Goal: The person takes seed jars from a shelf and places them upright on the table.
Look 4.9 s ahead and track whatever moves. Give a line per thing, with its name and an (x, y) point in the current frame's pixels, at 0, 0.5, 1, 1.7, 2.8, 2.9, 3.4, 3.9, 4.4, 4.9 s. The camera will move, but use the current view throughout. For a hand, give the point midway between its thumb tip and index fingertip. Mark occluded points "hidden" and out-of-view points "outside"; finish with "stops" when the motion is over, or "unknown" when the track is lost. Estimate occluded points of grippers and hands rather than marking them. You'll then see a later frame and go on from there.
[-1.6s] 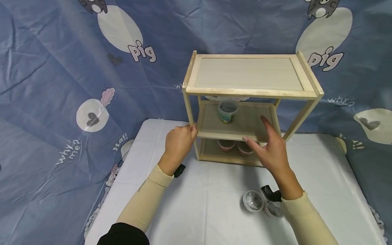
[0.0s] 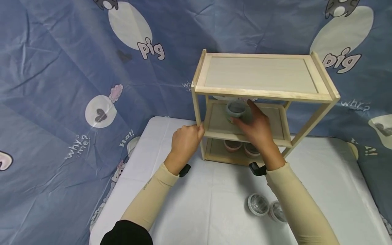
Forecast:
green-labeled seed jar with foil lid: (236, 111) (236, 111) (236, 110) (243, 112) (248, 121) (249, 122) (250, 124) (250, 125) (251, 129) (250, 133)
right hand: (237, 109) (231, 105) (230, 105) (235, 107) (241, 119) (241, 120) (242, 122) (243, 123) (243, 127) (242, 132)

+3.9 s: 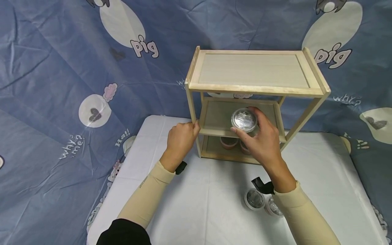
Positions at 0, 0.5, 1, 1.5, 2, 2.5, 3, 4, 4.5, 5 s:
green-labeled seed jar with foil lid: (244, 122) (245, 126) (244, 129) (243, 134) (242, 141) (238, 150) (237, 158) (236, 174) (234, 180) (233, 186)
right hand: (237, 120) (238, 123) (236, 129) (235, 132) (234, 140) (230, 149) (230, 158) (228, 172) (227, 178) (226, 184)

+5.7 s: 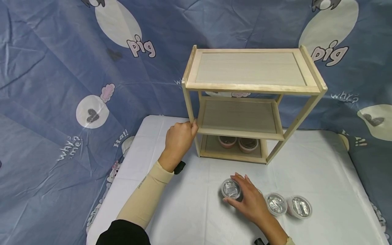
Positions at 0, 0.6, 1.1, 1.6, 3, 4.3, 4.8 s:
right hand: (224, 189) (223, 192) (227, 192) (227, 194) (239, 176) (246, 148) (245, 143)

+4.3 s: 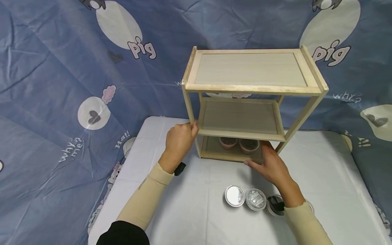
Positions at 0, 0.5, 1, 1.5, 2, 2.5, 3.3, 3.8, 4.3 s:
right hand: (247, 149) (246, 144) (244, 141) (243, 142) (243, 141) (244, 143) (243, 142) (242, 145) (239, 151)

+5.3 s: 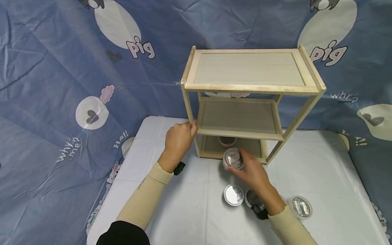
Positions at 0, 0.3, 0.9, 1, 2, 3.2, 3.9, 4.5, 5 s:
pink-labeled seed jar with foil lid: (233, 159) (230, 163) (222, 173) (220, 174) (212, 185) (212, 189) stops
right hand: (228, 159) (225, 162) (216, 171) (215, 173) (207, 186) (207, 191) (208, 190) (208, 185) (213, 174)

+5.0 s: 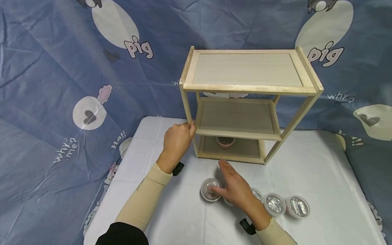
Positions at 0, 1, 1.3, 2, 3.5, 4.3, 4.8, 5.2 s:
right hand: (211, 174) (221, 157) (224, 150) (224, 147) (221, 138) (221, 140) stops

